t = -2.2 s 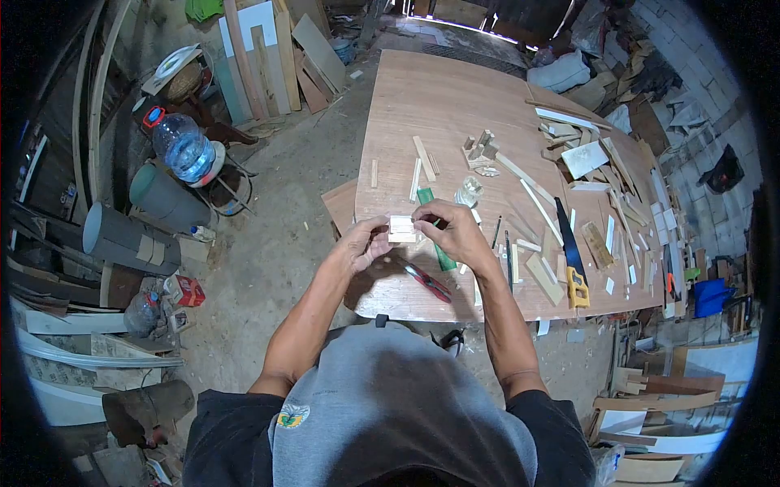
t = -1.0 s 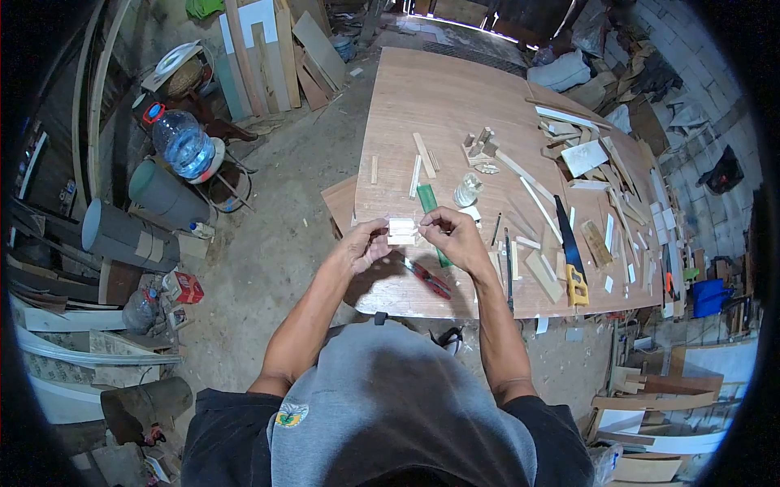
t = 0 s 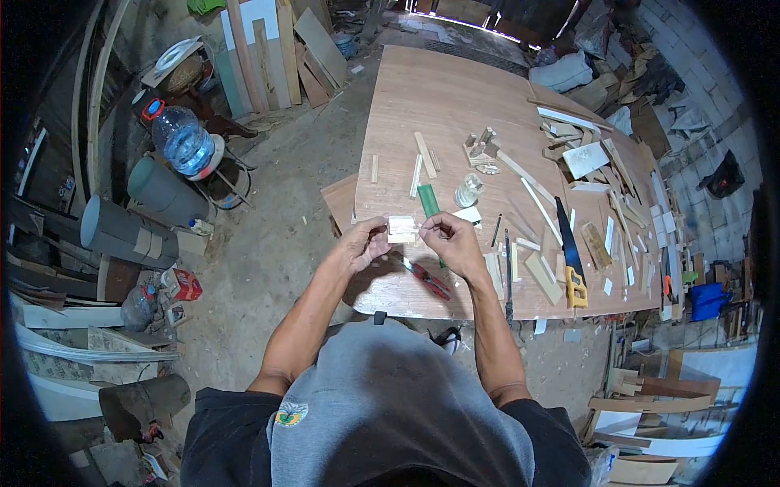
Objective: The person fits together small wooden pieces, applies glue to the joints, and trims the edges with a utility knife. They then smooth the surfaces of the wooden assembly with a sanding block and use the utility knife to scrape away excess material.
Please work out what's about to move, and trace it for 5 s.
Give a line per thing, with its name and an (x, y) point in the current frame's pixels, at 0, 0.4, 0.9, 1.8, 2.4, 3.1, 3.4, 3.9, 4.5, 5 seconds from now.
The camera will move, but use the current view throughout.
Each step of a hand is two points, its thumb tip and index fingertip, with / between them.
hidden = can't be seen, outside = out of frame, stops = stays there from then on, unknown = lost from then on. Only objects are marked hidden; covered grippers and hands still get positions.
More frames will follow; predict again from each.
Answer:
thin small wooden stick: (416, 229) (415, 227) (415, 232) hidden hidden (417, 229) (414, 232) (404, 240) (399, 242) (415, 232)
left hand: (384, 219)/(395, 224) (383, 219)/(394, 223) (381, 223)/(392, 227) (373, 229)/(383, 234) (375, 222)/(383, 228) (385, 215)/(397, 220) (396, 217)/(402, 212) (399, 220)/(398, 217) stops

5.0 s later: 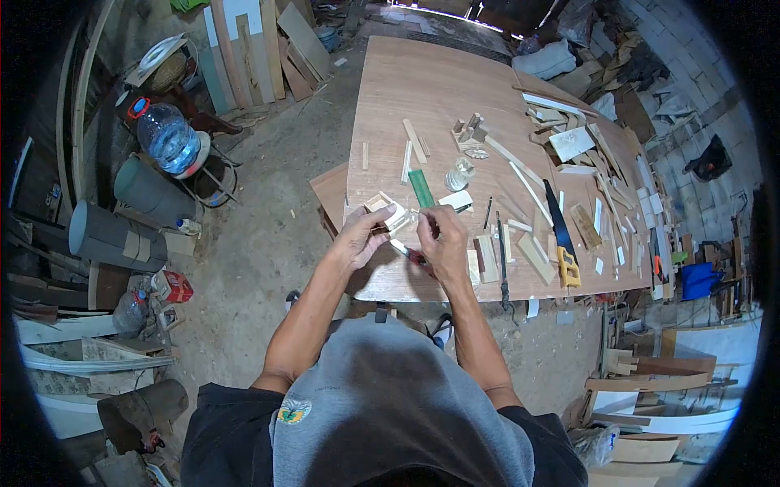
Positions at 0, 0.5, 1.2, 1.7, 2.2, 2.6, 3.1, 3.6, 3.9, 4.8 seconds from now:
right hand: (422, 220)/(424, 212) (429, 225)/(428, 220) (420, 223)/(423, 215) (417, 222)/(418, 214) (419, 224)/(420, 215) (418, 224)/(418, 215) (413, 230)/(413, 222) (414, 235)/(414, 229) (419, 223)/(420, 217) (431, 228)/(428, 220)

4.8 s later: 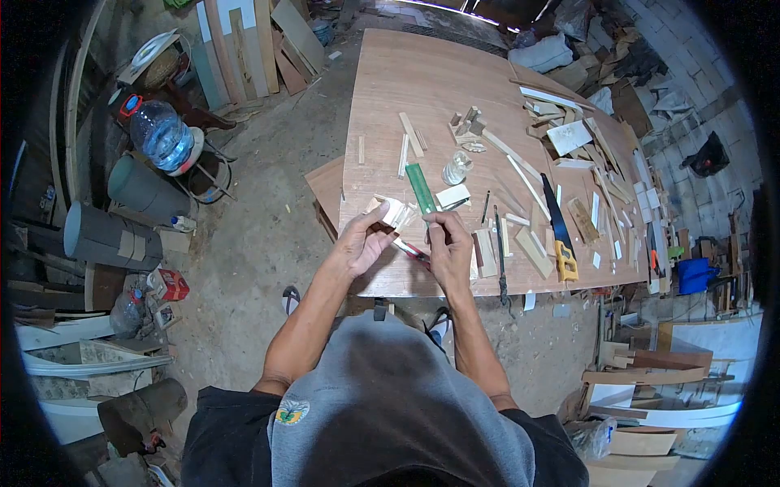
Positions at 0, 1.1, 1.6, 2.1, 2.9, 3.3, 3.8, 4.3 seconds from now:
small wooden box assembly: (392, 213) (389, 216) (392, 225) (396, 232) (399, 244) stops
left hand: (384, 203)/(391, 204) (385, 210)/(392, 208) (378, 209)/(393, 212) (384, 211)/(400, 221) (392, 222)/(405, 235) (392, 222)/(401, 237) stops
right hand: (431, 224)/(427, 216) (402, 230)/(408, 216) (426, 231)/(429, 216) (410, 236)/(415, 219) (405, 242)/(411, 224) (410, 245)/(415, 228) (403, 245)/(413, 221) (403, 242)/(412, 219)

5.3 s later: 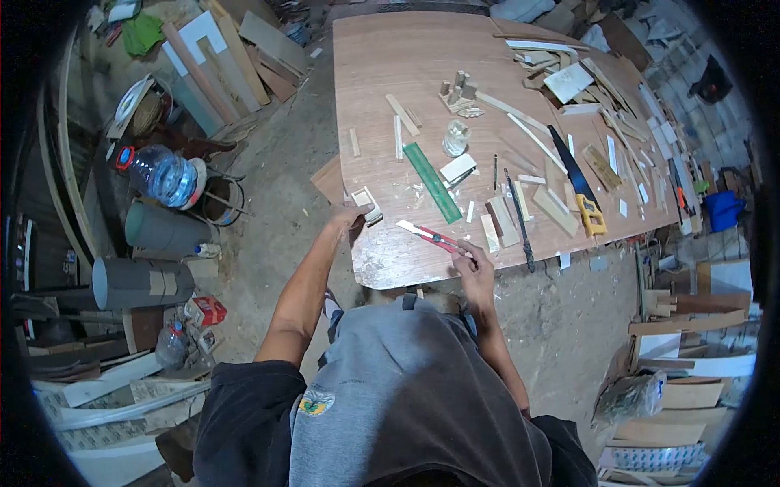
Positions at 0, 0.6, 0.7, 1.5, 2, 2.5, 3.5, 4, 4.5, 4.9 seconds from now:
red utility knife: (433, 237) (433, 237) (433, 237) (433, 237) (433, 237) (433, 237) (426, 233) (435, 260) (480, 275) (483, 271)
thin small wooden stick: hidden hidden hidden hidden (408, 261) (408, 258) hidden hidden (393, 250) (407, 254)
left hand: (372, 204)/(366, 205) (368, 201)/(358, 203) (377, 209)/(374, 207) (389, 243)/(393, 256) (404, 253)/(406, 253) (401, 247)/(401, 247) (394, 249)/(392, 250) (394, 250)/(395, 248) (397, 247)/(394, 246) (437, 251)/(434, 249)
right hand: (454, 258)/(457, 242) (455, 257)/(450, 251) (449, 256)/(450, 250) (411, 256)/(417, 243) (412, 263)/(414, 252) (418, 251)/(414, 246) (434, 243)/(437, 229) (437, 275)/(442, 261) (473, 290)/(475, 290) (484, 281)/(483, 274)

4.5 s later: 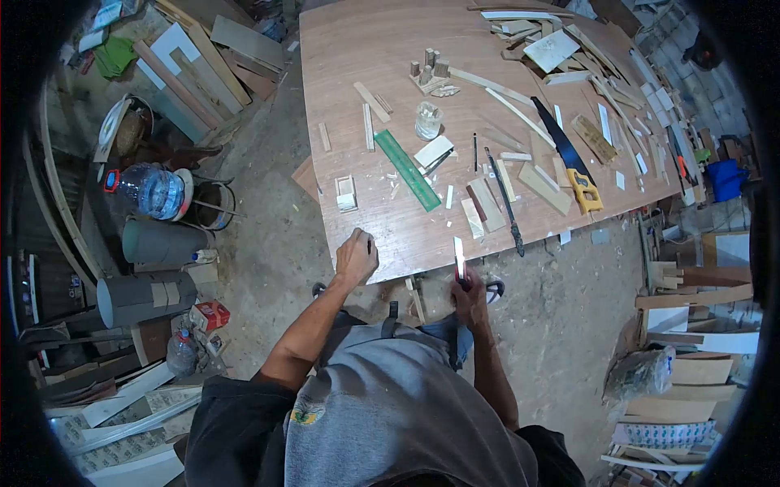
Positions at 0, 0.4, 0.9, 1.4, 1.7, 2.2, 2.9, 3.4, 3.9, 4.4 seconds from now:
red utility knife: (462, 265) (464, 260) (439, 260) (425, 274) (425, 273) (425, 271) (425, 271) (424, 270) (424, 269) (480, 236)
thin small wooden stick: (369, 245) (384, 249) (402, 253) (405, 257) (406, 257) hidden hidden hidden hidden hidden
left hand: (373, 242)/(370, 241) (415, 242)/(411, 241) (409, 251)/(408, 250) (412, 252)/(409, 251) (412, 254)/(409, 252) (412, 259)/(413, 254) (411, 258)/(414, 254) (409, 258)/(413, 253) (408, 257)/(413, 252) (412, 251)/(412, 249)
right hand: (453, 282)/(456, 281) (466, 271)/(466, 262) (437, 272)/(440, 265) (421, 286)/(429, 278) (421, 288)/(429, 281) (421, 287)/(429, 280) (423, 287)/(431, 280) (423, 283)/(430, 280) (423, 279)/(430, 279) (471, 249)/(467, 254)

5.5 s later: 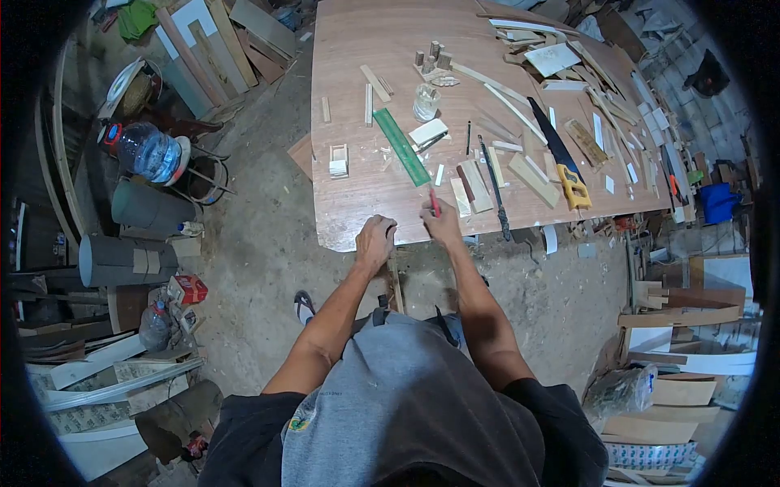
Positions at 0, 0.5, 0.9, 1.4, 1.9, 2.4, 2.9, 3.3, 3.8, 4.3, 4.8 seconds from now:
red utility knife: (434, 205) (452, 199) (436, 215) (415, 214) (427, 212) (439, 217) (410, 244) (406, 246) (405, 244) stops
right hand: (422, 211)/(424, 207) (442, 214)/(441, 205) (424, 227)/(430, 218) (414, 223)/(417, 219) (420, 223)/(417, 213) (428, 232)/(429, 223) (411, 246)/(409, 252) (403, 249)/(407, 255) (402, 249)/(406, 253) (403, 248)/(406, 254) (410, 234)/(407, 250)

